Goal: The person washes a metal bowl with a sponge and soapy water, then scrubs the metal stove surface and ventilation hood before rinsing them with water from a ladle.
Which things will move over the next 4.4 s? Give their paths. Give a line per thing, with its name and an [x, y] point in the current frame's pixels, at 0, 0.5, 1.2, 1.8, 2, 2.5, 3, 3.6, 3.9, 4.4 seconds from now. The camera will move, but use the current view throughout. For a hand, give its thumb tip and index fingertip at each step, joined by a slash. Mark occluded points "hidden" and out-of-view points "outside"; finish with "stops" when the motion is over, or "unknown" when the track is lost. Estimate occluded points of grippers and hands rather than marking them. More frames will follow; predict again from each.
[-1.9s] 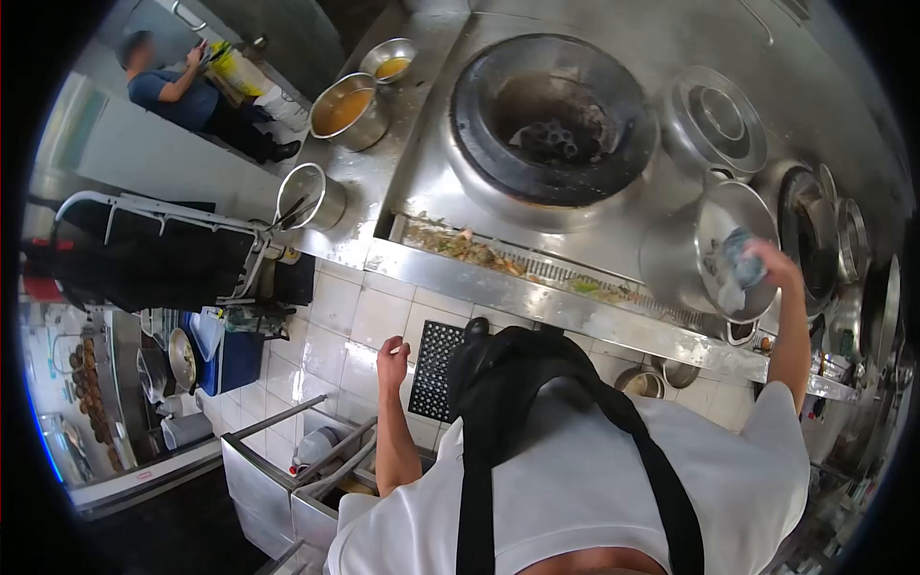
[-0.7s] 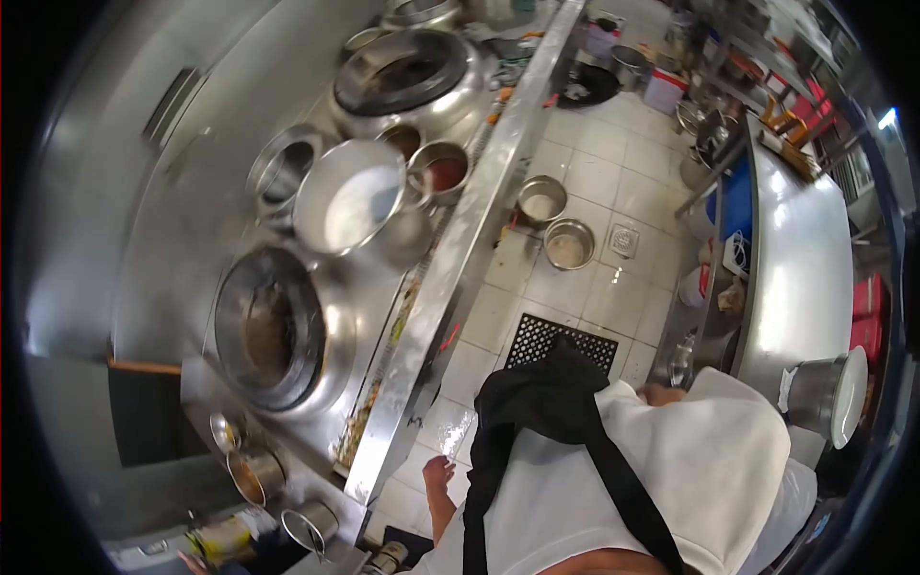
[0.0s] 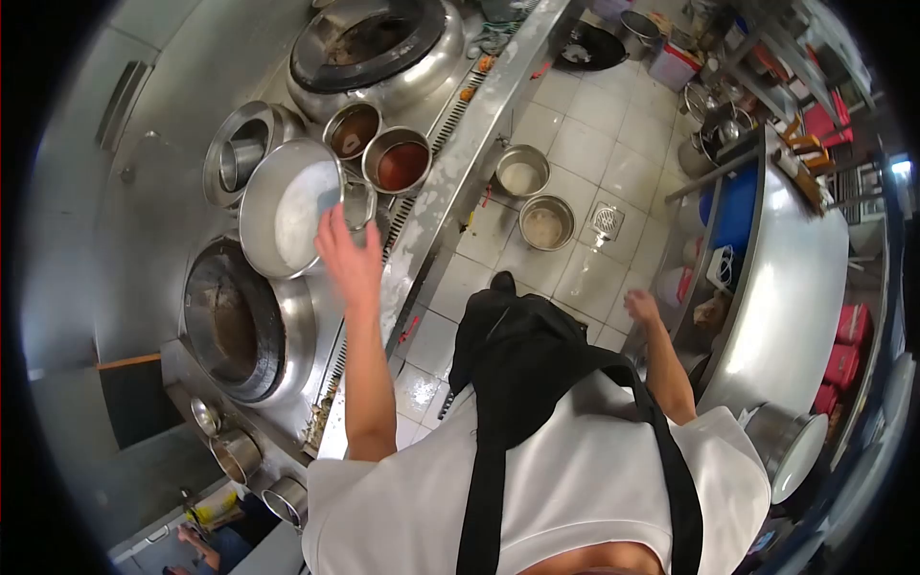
blue-green sponge: [329, 206] [329, 206] [329, 206] [329, 206] [329, 206] [288, 268] [256, 330] [324, 380] stops
small steel pot of red sauce: [397, 162] [397, 162] [404, 143] [414, 117] stops
metal utensils: [290, 512] [290, 512] [290, 512] [290, 512] [290, 512] [290, 512] [290, 512] [261, 490] [186, 313] [309, 197]
left hand: [369, 227]/[345, 206] [405, 224]/[397, 214] [322, 228]/[332, 228] [370, 321]/[376, 321] [400, 401]/[405, 402] [541, 465]/[545, 462] [309, 538]/[307, 545] [274, 522]/[268, 519] [273, 497]/[264, 499] [286, 505]/[290, 506]
right hand: [625, 294]/[626, 293] [607, 280]/[607, 281] [419, 116]/[421, 108] [274, 183]/[267, 178] [317, 225]/[303, 209] [346, 211]/[333, 200] [240, 365]/[238, 348] [277, 481]/[280, 461] [203, 386]/[203, 365] [316, 237]/[319, 228]

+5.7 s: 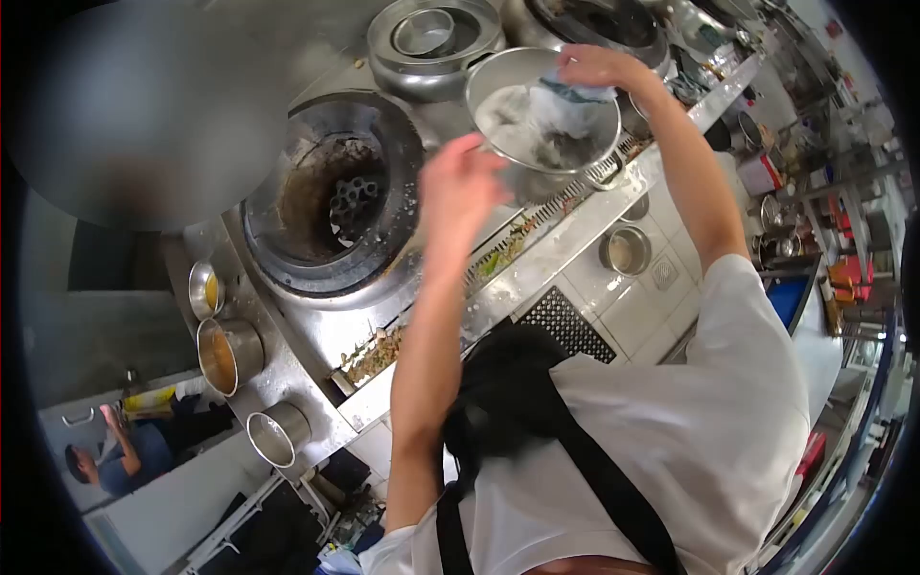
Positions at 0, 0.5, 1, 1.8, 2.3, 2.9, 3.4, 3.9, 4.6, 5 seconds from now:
blue-green sponge: [578, 88] [565, 127] [387, 343] [366, 301] [431, 264] [483, 172] [504, 112] hidden hidden [304, 350]
small cylindrical steel pot: [279, 433] [279, 433] [278, 399] [410, 339] [395, 292] [455, 287] [477, 236] [440, 257] [344, 373] [320, 388]
left hand: [482, 156]/[483, 138] [277, 413]/[250, 421] [275, 406]/[277, 407] [399, 368]/[395, 347] [369, 337]/[374, 317] [432, 293]/[431, 291] [451, 255]/[444, 258] [410, 276]/[404, 249] [319, 389]/[306, 369] [301, 404]/[288, 386]
right hand: [561, 80]/[564, 70] [542, 126]/[536, 122] [372, 355]/[359, 341] [384, 333]/[374, 313] [435, 294]/[430, 273] [479, 182]/[484, 172] [507, 131]/[504, 107] [433, 252]/[420, 245] [329, 363]/[316, 361] [326, 377]/[314, 374]

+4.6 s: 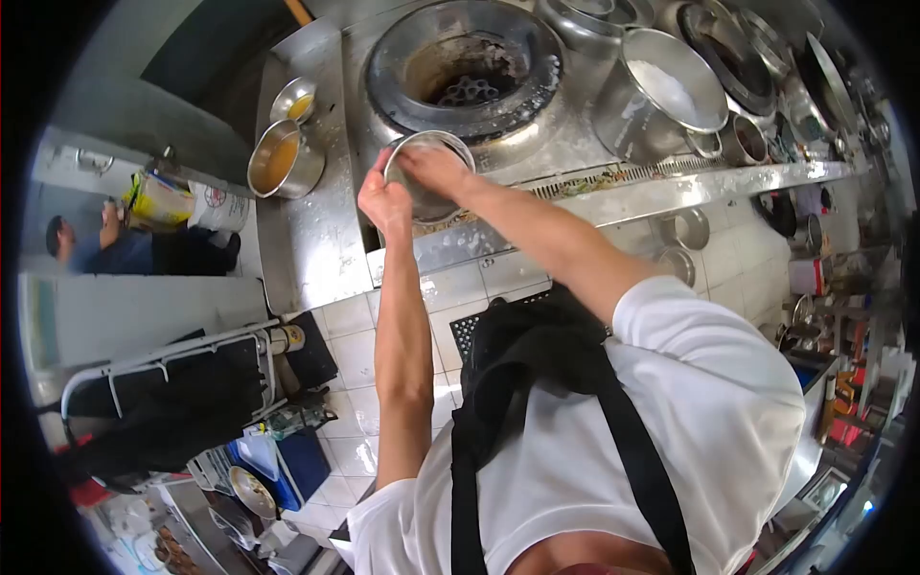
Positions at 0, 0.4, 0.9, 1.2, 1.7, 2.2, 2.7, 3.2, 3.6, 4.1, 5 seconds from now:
blue-green sponge: hidden [376, 171] [451, 88] [640, 132] [773, 203] [791, 117] [666, 124] [677, 103] [671, 93] [666, 96] [629, 60]
small cylindrical steel pot: [430, 177] [380, 200] [393, 155] [561, 73] [776, 174] [814, 106] hidden hidden hidden hidden hidden
medium wide steel pot: [285, 161] [285, 161] [285, 161] [285, 161] [285, 161] [285, 161] [285, 161] [289, 158] [333, 169] [380, 182] [320, 222]
left hand: [395, 181]/[395, 156] [351, 208]/[350, 185] [353, 162]/[360, 143] [507, 94]/[494, 75] [589, 129]/[565, 92] [499, 154]/[478, 140] [393, 127]/[368, 109] [315, 155]/[308, 155] [295, 183]/[286, 188] [352, 173]/[352, 174] [307, 208]/[307, 205]
right hand: [408, 177]/[395, 172] [391, 198]/[379, 191] [437, 120]/[445, 99] [583, 98]/[600, 83] [775, 192]/[778, 194] [799, 104]/[796, 102] [659, 129]/[652, 127] [675, 96]/[674, 88] [666, 93]/[678, 85] [663, 100]/[671, 81] [632, 69]/[629, 47]

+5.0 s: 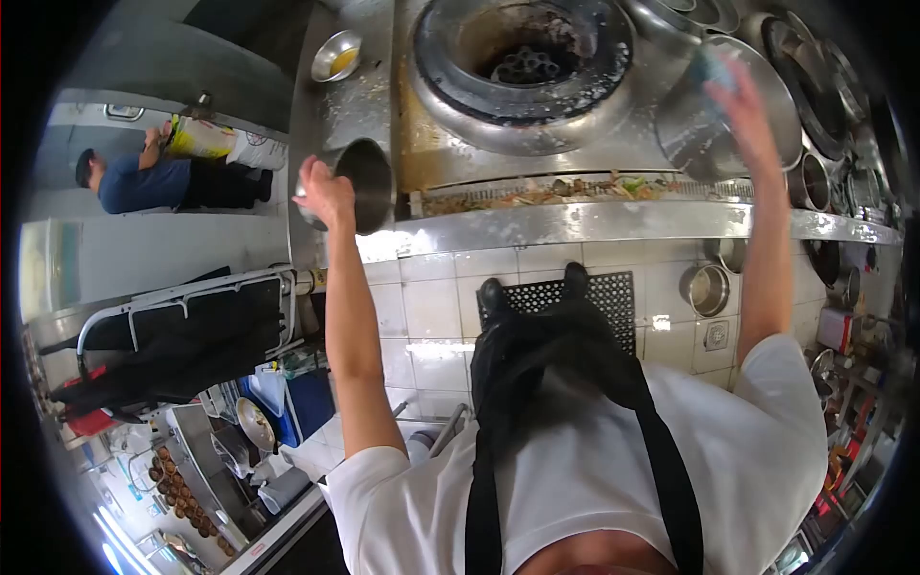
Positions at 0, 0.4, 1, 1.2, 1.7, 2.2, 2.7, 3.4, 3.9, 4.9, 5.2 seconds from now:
blue-green sponge: [709, 75] hidden hidden hidden hidden [615, 47] [734, 126] [373, 187] [305, 176] [416, 123] [537, 161]
medium wide steel pot: [349, 187] [346, 174] [355, 141] [354, 141] [352, 155] [345, 174] [326, 169] [306, 165] [326, 212] [373, 202] [459, 197]
left hand: [333, 177]/[332, 174] [340, 165]/[334, 145] [342, 138]/[348, 123] [349, 135]/[355, 120] [348, 155]/[351, 133] [317, 180]/[318, 154] [332, 207]/[322, 190] [314, 169]/[318, 167] [322, 214]/[329, 221] [328, 204]/[351, 197] [410, 178]/[423, 174]
right hand: [711, 86]/[710, 58] [336, 165]/[329, 161] [334, 141]/[324, 140] [340, 129]/[330, 125] [340, 161]/[335, 142] [604, 58]/[622, 36] [726, 109]/[714, 101] [372, 198]/[371, 169] [304, 177]/[313, 169] [405, 116]/[418, 119] [533, 150]/[536, 161]

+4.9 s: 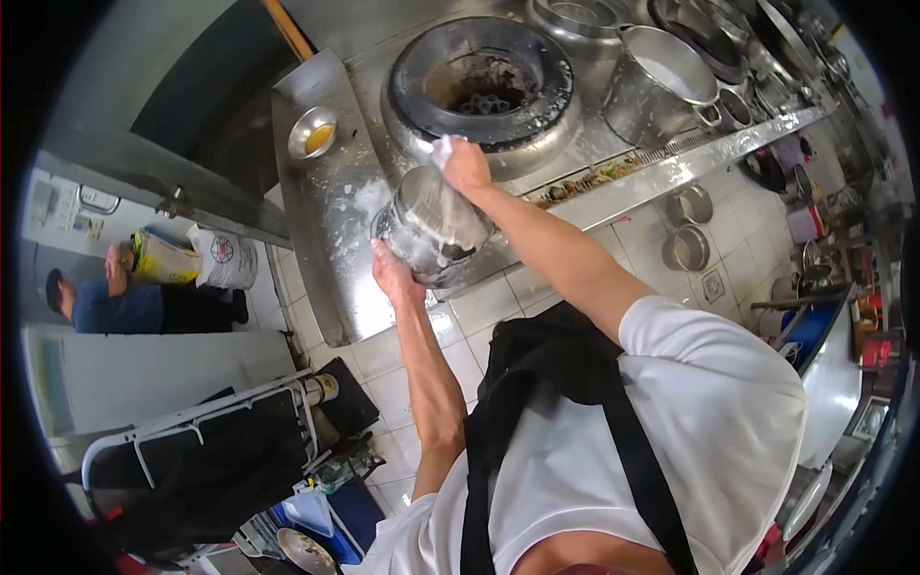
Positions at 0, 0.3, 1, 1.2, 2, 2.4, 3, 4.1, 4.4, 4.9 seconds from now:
blue-green sponge: [443, 149] [555, 154] [761, 243] [791, 144] hidden hidden hidden [587, 128] [608, 119] [644, 77]
medium wide steel pot: [428, 223] [488, 198] [740, 221] [776, 119] hidden hidden hidden [775, 94] stops
small shallow steel bowl: [313, 134] [313, 134] [313, 134] [313, 134] [313, 134] [313, 133] [404, 190] [583, 155] [599, 148] [610, 141]
left hand: [372, 244]/[391, 236] [465, 187]/[468, 187] [778, 215]/[792, 210] [745, 193]/[756, 186] [378, 149]/[362, 138] [318, 141]/[321, 151] [391, 214]/[387, 217] [571, 163]/[574, 161] [586, 155]/[585, 158] [649, 162]/[635, 153]
right hand: [435, 142]/[441, 148] [551, 144]/[551, 156] [769, 231]/[764, 229] [798, 134]/[794, 133] [659, 113]/[662, 120] [654, 105]/[651, 111] [651, 100]/[646, 104] [585, 153]/[576, 144] [603, 118]/[600, 117] [647, 90]/[636, 79]

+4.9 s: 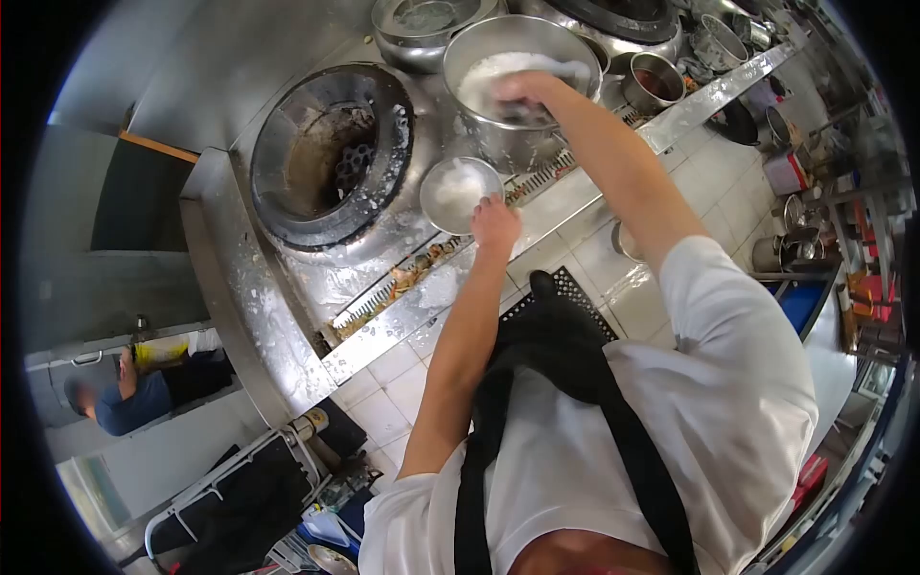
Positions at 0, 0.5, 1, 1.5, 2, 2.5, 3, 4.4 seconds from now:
blue-green sponge: [496, 92] [434, 209] [441, 221] [445, 173] [451, 118] [423, 165] [419, 218] [660, 62]
small shallow steel bowl: [461, 196] [454, 190] [391, 260] [421, 263] [434, 187] [423, 205] [402, 258] [772, 25]
left hand: [512, 211]/[496, 201] [450, 211]/[450, 199] [364, 267]/[370, 251] [367, 248]/[381, 238] [419, 223]/[405, 203] [423, 242]/[395, 210] [397, 275]/[378, 238] [552, 181]/[545, 175]
right hand: [500, 112]/[489, 96] [444, 214]/[435, 198] [436, 230]/[432, 214] [451, 227]/[438, 228] [439, 141]/[443, 123] [437, 176]/[419, 165] [425, 250]/[419, 242] [654, 51]/[646, 47]

